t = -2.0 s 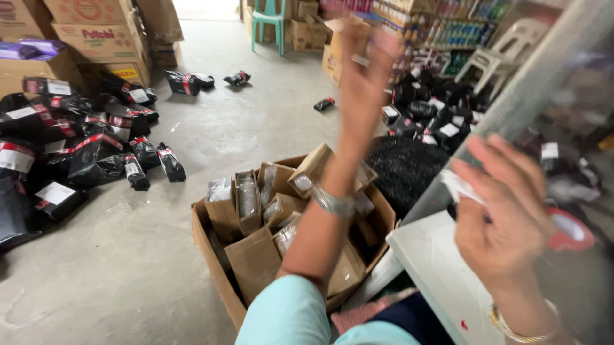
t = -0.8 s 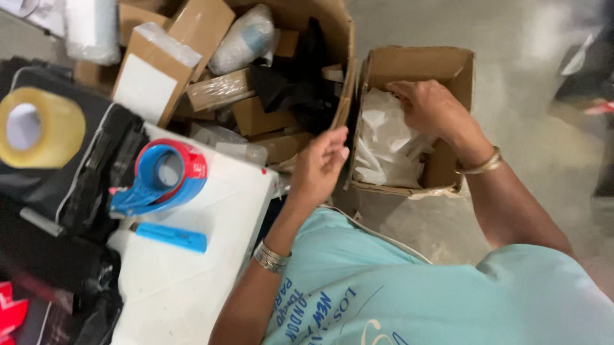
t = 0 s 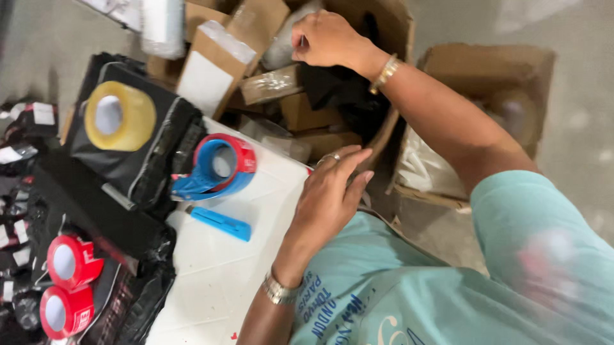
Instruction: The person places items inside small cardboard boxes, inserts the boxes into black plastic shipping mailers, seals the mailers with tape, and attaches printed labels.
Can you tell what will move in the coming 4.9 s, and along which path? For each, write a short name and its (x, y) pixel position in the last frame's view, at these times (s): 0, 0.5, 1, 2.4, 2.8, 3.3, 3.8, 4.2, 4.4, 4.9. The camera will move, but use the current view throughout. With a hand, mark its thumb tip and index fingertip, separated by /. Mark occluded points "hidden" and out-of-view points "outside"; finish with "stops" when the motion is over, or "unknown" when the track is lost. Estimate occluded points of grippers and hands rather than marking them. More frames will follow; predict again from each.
small open cardboard box with bubble wrap: (213, 69) (227, 65) (115, 50) outside outside (89, 341) (117, 319) (115, 325) (104, 327) (94, 336)
white shipping label: (203, 83) (215, 80) (93, 107) outside outside (255, 242) (285, 225) (277, 226) stops
black plastic mailer bag: (341, 88) (341, 88) (341, 88) (341, 88) (341, 88) (341, 88) (341, 88) (359, 87) (360, 83) (207, 62)
left hand: (367, 173)/(364, 149) (245, 204)/(234, 177) (159, 250)/(123, 234) outside outside outside outside outside outside outside
right hand: (292, 56)/(298, 42) (240, 67)/(247, 21) (169, 39)/outside (201, 282)/(187, 271) (257, 324)/(249, 339) (295, 180)/(264, 161) (305, 167)/(277, 167) (322, 69)/(322, 49) (316, 64)/(322, 52) (162, 60)/(170, 47)

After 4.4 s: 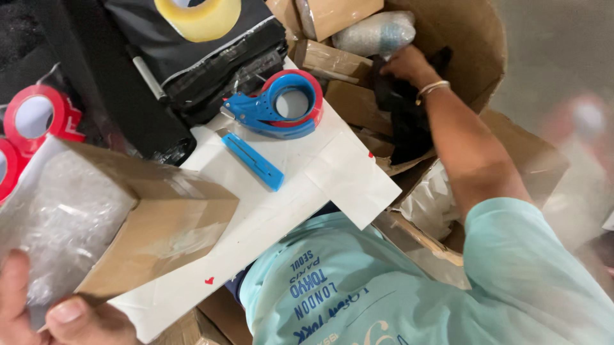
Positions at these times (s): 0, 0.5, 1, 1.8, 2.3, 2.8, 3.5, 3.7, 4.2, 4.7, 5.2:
black plastic mailer bag: (405, 105) (363, 3) (241, 291) outside outside outside (245, 265) (224, 245) (207, 202) (228, 205) (110, 135)
left hand: (63, 309)/(35, 270) (113, 274)/outside (193, 304)/(170, 288) outside outside outside (97, 319)/(105, 291) (146, 308)/(131, 281) (61, 200)/(68, 197) (114, 216)/(94, 188) (151, 216)/(153, 201)
right hand: (378, 69)/(386, 61) outside unknown

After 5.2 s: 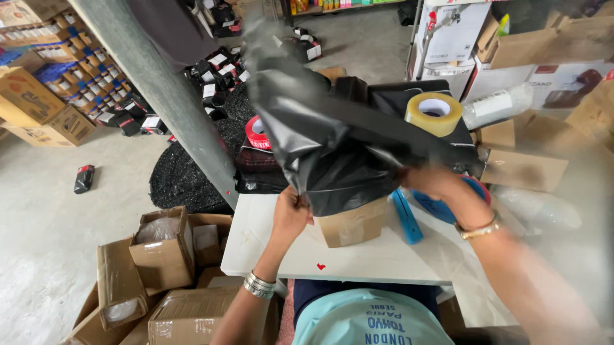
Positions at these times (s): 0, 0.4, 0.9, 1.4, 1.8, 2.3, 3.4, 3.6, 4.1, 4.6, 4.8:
black plastic mailer bag: (336, 144) (364, 162) (339, 187) (331, 201) (339, 193) (343, 213) (338, 199) (339, 212) (349, 232) (350, 232) (343, 230)
left hand: (305, 199)/(314, 192) (306, 208)/(315, 194) (305, 225)/(300, 213) (304, 239)/(295, 230) (339, 248)/(327, 205) (336, 256)/(311, 198) (319, 256)/(308, 221) (298, 280)/(293, 235) (299, 303)/(290, 261) (304, 307)/(293, 269) (314, 316)/(293, 266)
right hand: (393, 175)/(391, 165) (386, 199)/(385, 183) (382, 215)/(379, 204) (391, 208)/(390, 201) (380, 246)/(385, 216) (374, 255)/(365, 214) (374, 249)/(371, 198) (407, 250)/(393, 213) (435, 278)/(425, 243) (443, 280)/(442, 232) (408, 275)/(413, 216)

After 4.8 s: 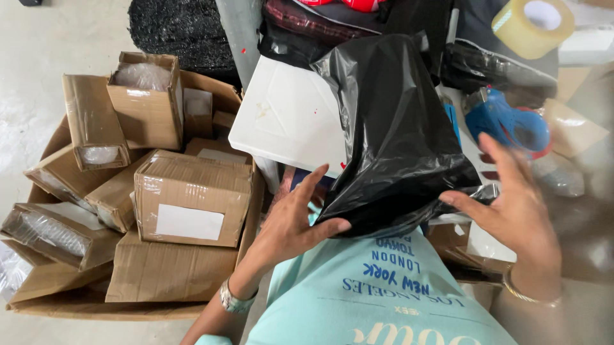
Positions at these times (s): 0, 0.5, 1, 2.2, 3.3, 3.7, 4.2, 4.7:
black plastic mailer bag: (393, 139) (373, 121) (361, 97) (352, 118) (361, 109) (356, 115) (358, 111) (352, 95)
left hand: (339, 226)/(322, 168) (353, 125)/(339, 85) (330, 116)/(321, 76) (284, 194)/(281, 153) (294, 196)/(288, 174) (272, 196)/(277, 161) (295, 180)/(334, 169) (299, 183)/(313, 161)
right hand: (449, 204)/(483, 142) (411, 152)/(408, 105) (385, 141)/(394, 72) (427, 183)/(431, 155) (500, 183)/(503, 174) (549, 146)/(545, 120) (450, 166)/(403, 157) (442, 175)/(411, 152)

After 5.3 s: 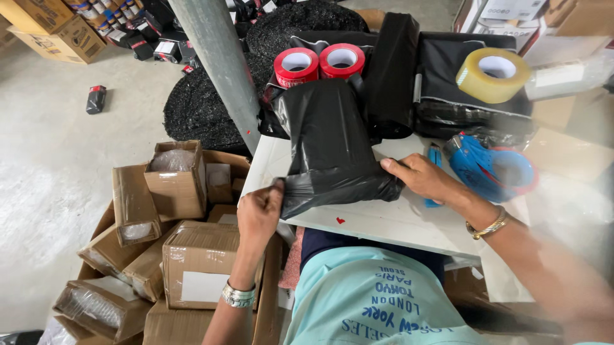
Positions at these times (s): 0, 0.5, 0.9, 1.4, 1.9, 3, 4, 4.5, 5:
black plastic mailer bag: (331, 149) (325, 144) (327, 147) (340, 130) (358, 145) (336, 193) (347, 167) (343, 149) (331, 144)
blue tape dispenser with red tape: (492, 170) (492, 170) (492, 170) (492, 170) (492, 170) (353, 147) (360, 179) (466, 252) (428, 248)
left hand: (278, 181)/(271, 208) (295, 206)/(287, 180) (298, 183)/(294, 177) (337, 181)/(313, 155) (355, 217)/(341, 178) (361, 236)/(335, 193) (354, 227)/(330, 191) (332, 202)/(295, 160) (282, 171)/(287, 161)
right hand: (386, 161)/(412, 183) (382, 190)/(386, 167) (381, 173)/(378, 166) (360, 198)/(355, 174) (475, 192)/(486, 150) (370, 132)/(355, 103) (364, 189)/(356, 153) (512, 295)/(502, 244) (455, 270)/(453, 240)

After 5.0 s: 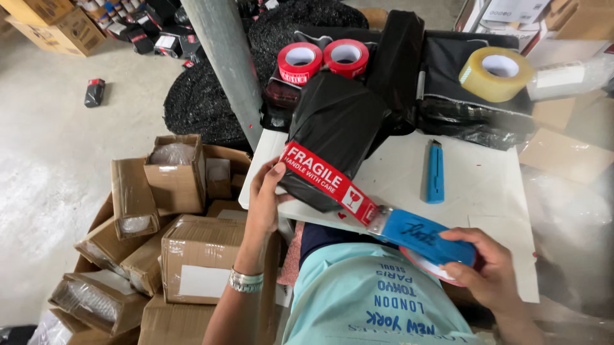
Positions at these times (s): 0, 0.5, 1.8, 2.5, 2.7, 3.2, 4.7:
white shipping label: (520, 268) (520, 268) (520, 268) (520, 268) (520, 268) (431, 165) (343, 130)
black plastic mailer bag: (331, 139) (333, 145) (325, 115) (345, 170) (359, 169) (357, 177) (350, 206)
blue tape dispenser with red tape: (427, 244) (404, 195) (464, 163) (488, 164) stops
left hand: (281, 166)/(287, 156) (272, 191)/(327, 195) (344, 204)/(339, 178) (272, 148)/(277, 135) (294, 148)/(281, 130) (359, 183)/(350, 147) (341, 171)/(331, 146)
right hand: (453, 267)/(452, 237) (427, 209)/(421, 182) (456, 196)/(459, 155) (533, 242)/(537, 245) (540, 261)/(529, 260) (448, 199)/(459, 192) (356, 177)/(356, 174)

